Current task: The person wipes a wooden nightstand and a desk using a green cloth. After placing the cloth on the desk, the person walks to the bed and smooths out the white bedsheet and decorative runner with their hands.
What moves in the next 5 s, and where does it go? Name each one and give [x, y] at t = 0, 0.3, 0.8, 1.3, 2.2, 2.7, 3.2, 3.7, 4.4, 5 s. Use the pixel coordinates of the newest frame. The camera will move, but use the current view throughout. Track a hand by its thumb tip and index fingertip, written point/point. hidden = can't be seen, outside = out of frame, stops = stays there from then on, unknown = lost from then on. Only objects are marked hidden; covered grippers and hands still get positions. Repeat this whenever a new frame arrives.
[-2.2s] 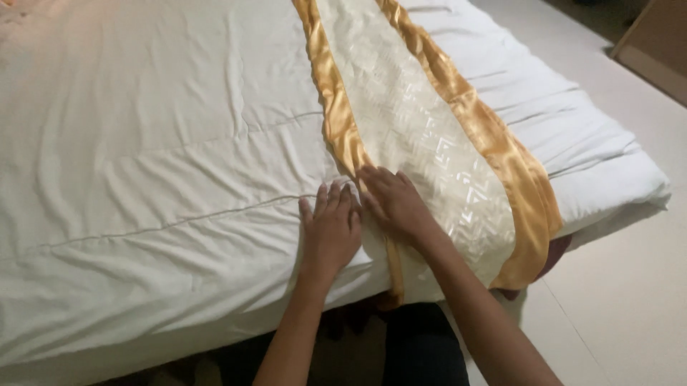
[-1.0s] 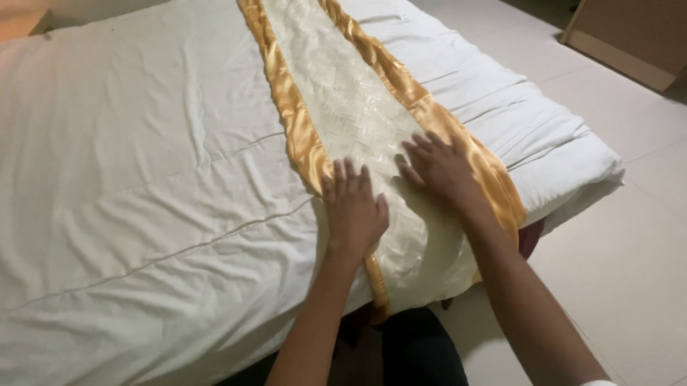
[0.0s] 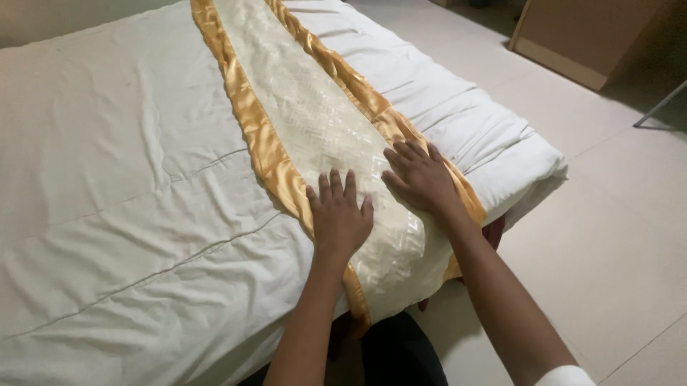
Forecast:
white bedsheet: [161, 193] [161, 193] [184, 168] [209, 147] [408, 53] [421, 52] [452, 50] [446, 56] [435, 50] [424, 52]
cream bed runner with gold trim: [317, 134] [318, 130] [320, 135] [316, 128] [305, 102] [306, 108] [320, 103] [320, 106] [309, 108] [307, 110]
left hand: [369, 197]/[349, 171] [372, 196]/[351, 169] [435, 171]/[415, 137] [456, 173]/[442, 137] [473, 170]/[466, 139] [458, 169]/[449, 147] [472, 172]/[463, 150] [479, 175]/[471, 148] [457, 140]/[435, 111] [449, 144]/[441, 124]
right hand: [385, 175]/[389, 151] [388, 173]/[391, 148] [459, 126]/[466, 115] [447, 137]/[466, 116] [488, 157]/[491, 130] [466, 151]/[473, 129] [487, 151]/[484, 140] [476, 143]/[476, 131] [465, 132]/[478, 120] [465, 136]/[468, 122]

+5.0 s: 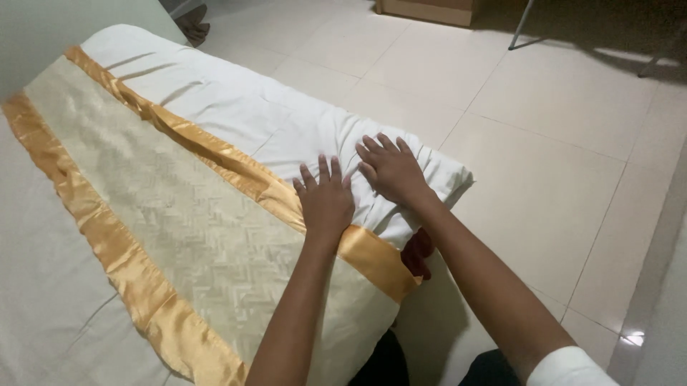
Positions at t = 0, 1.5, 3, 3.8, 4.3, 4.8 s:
white bedsheet: [258, 123] [234, 89] [231, 97] stops
cream bed runner with gold trim: [177, 209] [147, 166] stops
left hand: [349, 179]/[333, 157] [328, 147]/[297, 129] [307, 140]/[283, 127] [297, 134]/[281, 124] [314, 139]/[283, 125] [310, 144]/[295, 133]
right hand: [361, 164]/[360, 145] [322, 131]/[326, 102] [310, 123]/[304, 109] [304, 120]/[301, 110] [311, 131]/[321, 101] [313, 135]/[323, 105]

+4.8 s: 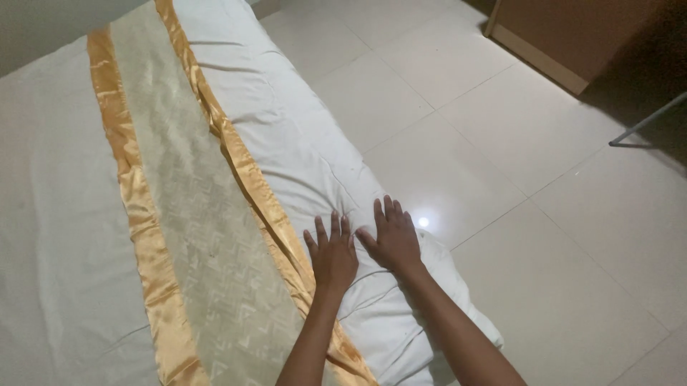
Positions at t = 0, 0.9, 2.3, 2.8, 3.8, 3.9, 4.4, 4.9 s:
white bedsheet: [295, 166] [298, 165] [301, 163] [301, 164] [302, 168] [300, 167] [341, 197] [353, 194]
left hand: [353, 238]/[343, 216] [379, 264]/[360, 233] [384, 272]/[379, 246] [389, 271]/[377, 239] [396, 285]/[383, 243] [396, 282]/[383, 245] [417, 278]/[402, 248] [429, 293]/[413, 255]
right hand: [359, 232]/[380, 200] [379, 247]/[393, 217] [391, 266]/[401, 236] [397, 261]/[408, 235] [398, 262]/[410, 236] [400, 264]/[412, 238] [425, 265]/[442, 241] [427, 267]/[450, 239]

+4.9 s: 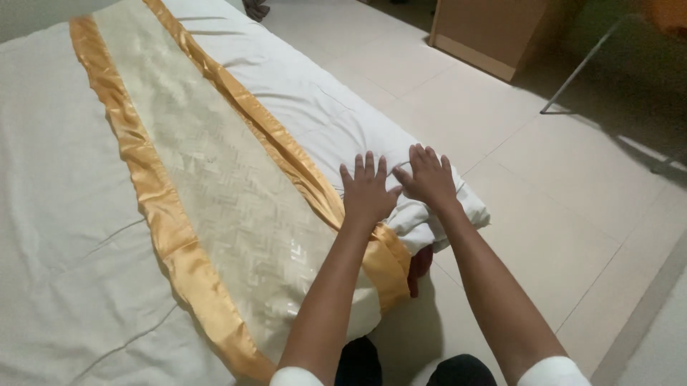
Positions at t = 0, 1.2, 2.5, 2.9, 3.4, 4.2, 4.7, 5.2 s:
white bedsheet: [322, 123] [310, 118] [65, 224] [22, 260] [22, 260] outside outside outside
cream bed runner with gold trim: [215, 166] [215, 166] [212, 158] [201, 167] [197, 183] [208, 193] [205, 191] [193, 205]
left hand: [401, 187]/[382, 156] [396, 192]/[378, 159] [374, 188]/[361, 168] [278, 224]/[256, 204] [276, 241]/[253, 217] [151, 296]/[128, 274] [127, 321]/[108, 294] [118, 355]/[96, 323]
right hand: [396, 170]/[415, 146] [397, 181]/[413, 154] [404, 174]/[407, 170] [281, 221]/[286, 197] [277, 232]/[281, 209] [155, 307]/[157, 271] [153, 298]/[145, 275] [115, 354]/[117, 310]

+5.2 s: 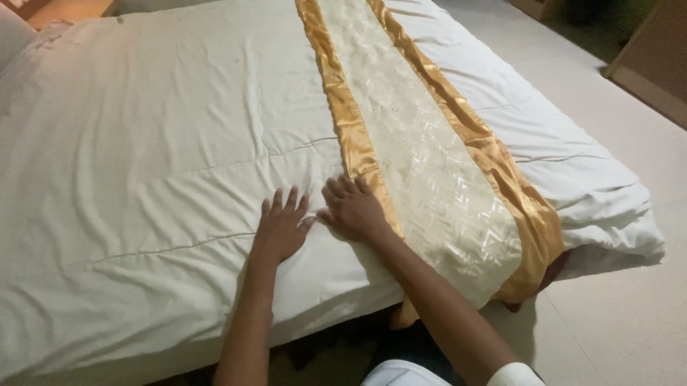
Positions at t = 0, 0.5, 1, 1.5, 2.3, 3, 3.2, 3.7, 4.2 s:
white bedsheet: [231, 161] [233, 160] [212, 179] [208, 182] [206, 178] stops
left hand: [313, 221]/[303, 194] [311, 210]/[310, 192] [308, 213]/[295, 195] [302, 214]/[296, 196] [295, 217]/[290, 198] [253, 228]/[249, 221] [252, 229]/[249, 222] [225, 230]/[211, 215] [217, 240]/[215, 226]
right hand: [319, 216]/[326, 187] [320, 208]/[324, 195] [315, 216]/[317, 194] [313, 215]/[311, 202] [315, 209]/[312, 196] [279, 224]/[279, 210] [285, 223]/[282, 217] [257, 237]/[261, 204] [256, 230]/[255, 214]

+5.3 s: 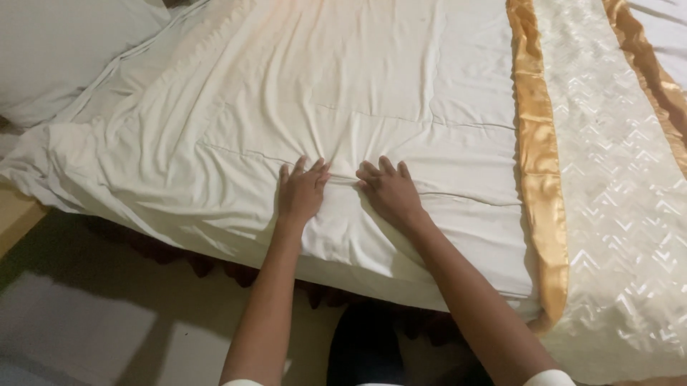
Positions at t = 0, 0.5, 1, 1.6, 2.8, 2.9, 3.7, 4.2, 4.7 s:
left hand: [329, 174]/[328, 163] [295, 172]/[286, 157] [293, 175]/[292, 165] [275, 176]/[260, 156] [261, 170]/[259, 159] [267, 172]/[259, 157] [263, 173]/[257, 158] [341, 186]/[324, 164] [382, 199]/[384, 182]
right hand: [360, 184]/[359, 173] [320, 199]/[343, 164] [326, 186]/[327, 169] [311, 200]/[326, 166] [306, 201]/[304, 183] [305, 203]/[303, 175] [313, 193]/[311, 175] [372, 199]/[383, 168] [397, 193]/[397, 178]

